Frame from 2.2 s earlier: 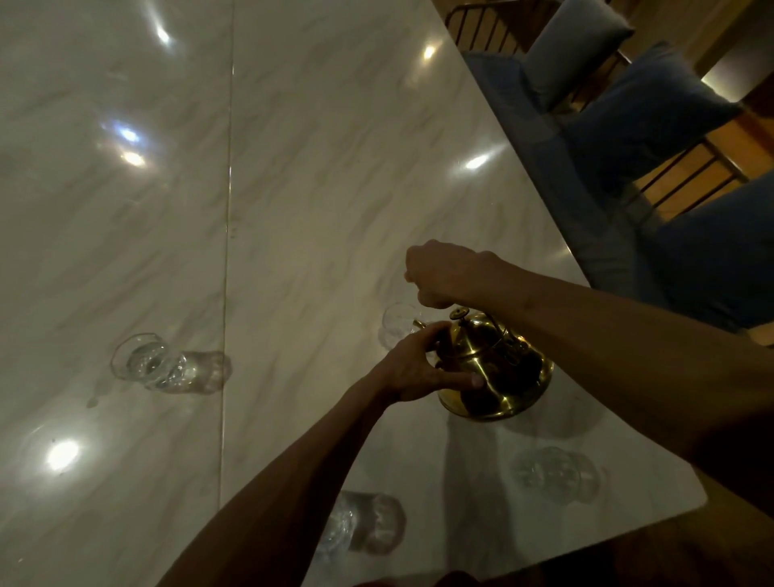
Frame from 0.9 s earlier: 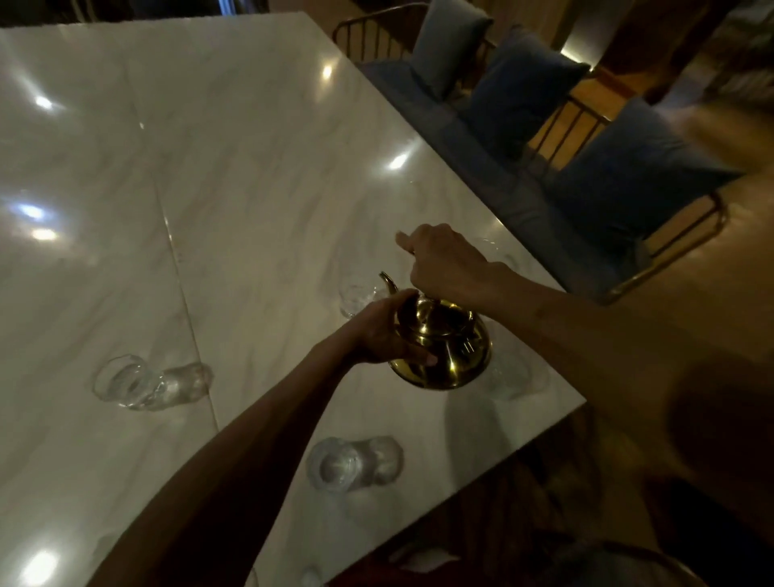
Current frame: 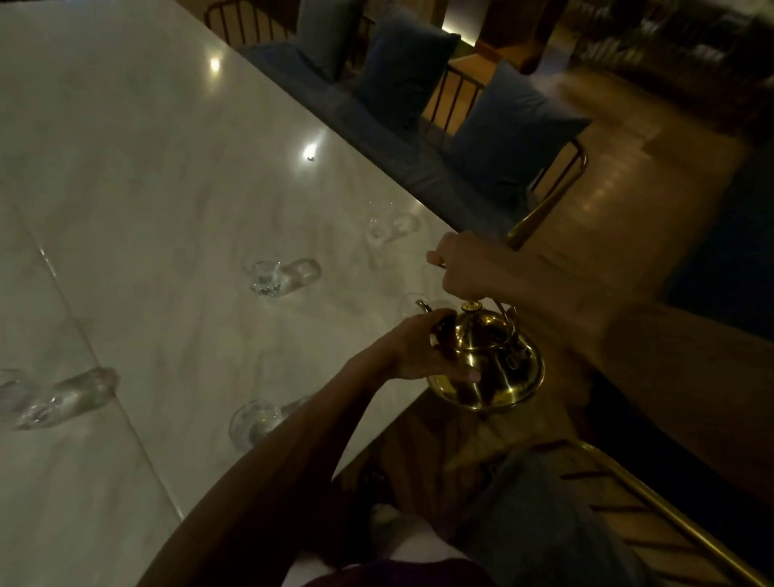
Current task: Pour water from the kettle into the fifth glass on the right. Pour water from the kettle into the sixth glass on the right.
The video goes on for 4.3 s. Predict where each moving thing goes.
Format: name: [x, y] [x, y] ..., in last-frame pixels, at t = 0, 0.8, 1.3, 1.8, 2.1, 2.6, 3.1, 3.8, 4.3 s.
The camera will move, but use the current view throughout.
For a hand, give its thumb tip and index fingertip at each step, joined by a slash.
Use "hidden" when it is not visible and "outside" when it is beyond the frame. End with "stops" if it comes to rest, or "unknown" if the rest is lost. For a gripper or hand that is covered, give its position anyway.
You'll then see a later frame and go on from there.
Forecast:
gold metal kettle: [484, 356] [503, 326] [500, 317] [502, 314] [504, 314] [502, 313] [502, 314] [504, 325] [507, 324]
left hand: [474, 372]/[462, 317] [495, 337]/[470, 302] [489, 328]/[466, 295] [490, 325]/[467, 294] [498, 324]/[470, 295] [510, 348]/[466, 278] [512, 348]/[467, 279] [506, 362]/[476, 285] [507, 366]/[485, 282]
right hand: [444, 276]/[437, 257] [437, 269]/[423, 260] [431, 265]/[411, 256] [434, 264]/[410, 254] [433, 263]/[411, 256] [431, 263]/[411, 254] [432, 265]/[413, 257] [447, 265]/[429, 256] [470, 255]/[443, 232]

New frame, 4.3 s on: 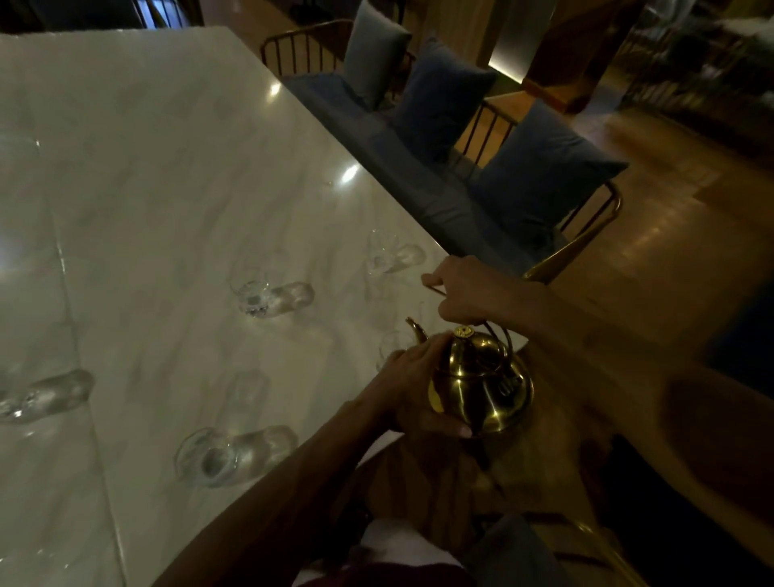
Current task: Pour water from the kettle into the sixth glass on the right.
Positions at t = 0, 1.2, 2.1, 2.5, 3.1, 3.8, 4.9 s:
gold metal kettle: [479, 382] [459, 231] [450, 219] [451, 219] [447, 218] stops
left hand: [473, 429]/[464, 331] [461, 258]/[434, 204] [454, 241]/[423, 199] [453, 243]/[425, 196] [449, 244]/[419, 198] [451, 241]/[413, 200] [452, 236]/[415, 194]
right hand: [444, 301]/[421, 274] [415, 186]/[394, 174] [392, 189]/[377, 182] [392, 191]/[377, 183] [388, 190]/[375, 183] [387, 188]/[373, 181] [385, 186]/[370, 179]

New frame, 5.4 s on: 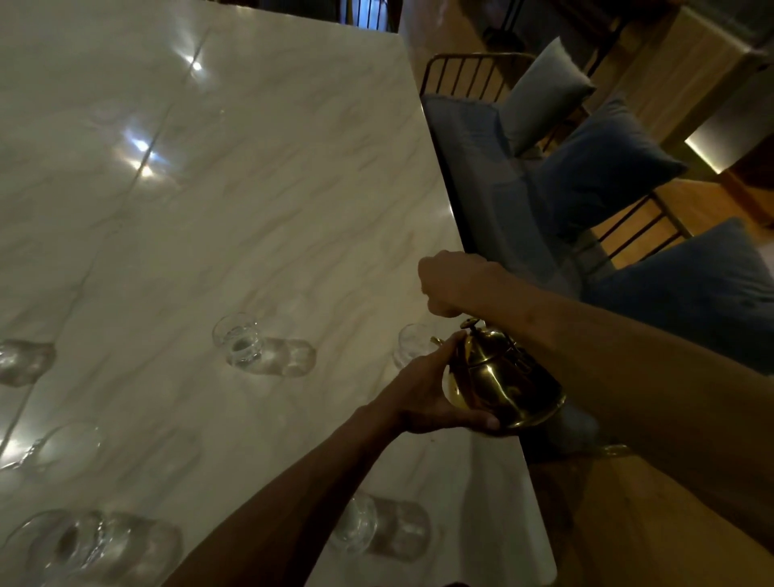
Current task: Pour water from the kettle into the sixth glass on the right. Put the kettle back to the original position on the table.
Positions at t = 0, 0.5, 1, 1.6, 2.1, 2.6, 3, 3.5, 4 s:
gold metal kettle: [501, 380] [456, 401] [189, 466] outside outside outside outside outside outside
left hand: [486, 420]/[471, 330] [428, 441]/[442, 333] [176, 512]/[198, 361] outside outside outside outside outside outside
right hand: [435, 297]/[430, 278] [422, 313]/[424, 294] [107, 365]/[125, 297] outside outside outside outside outside outside

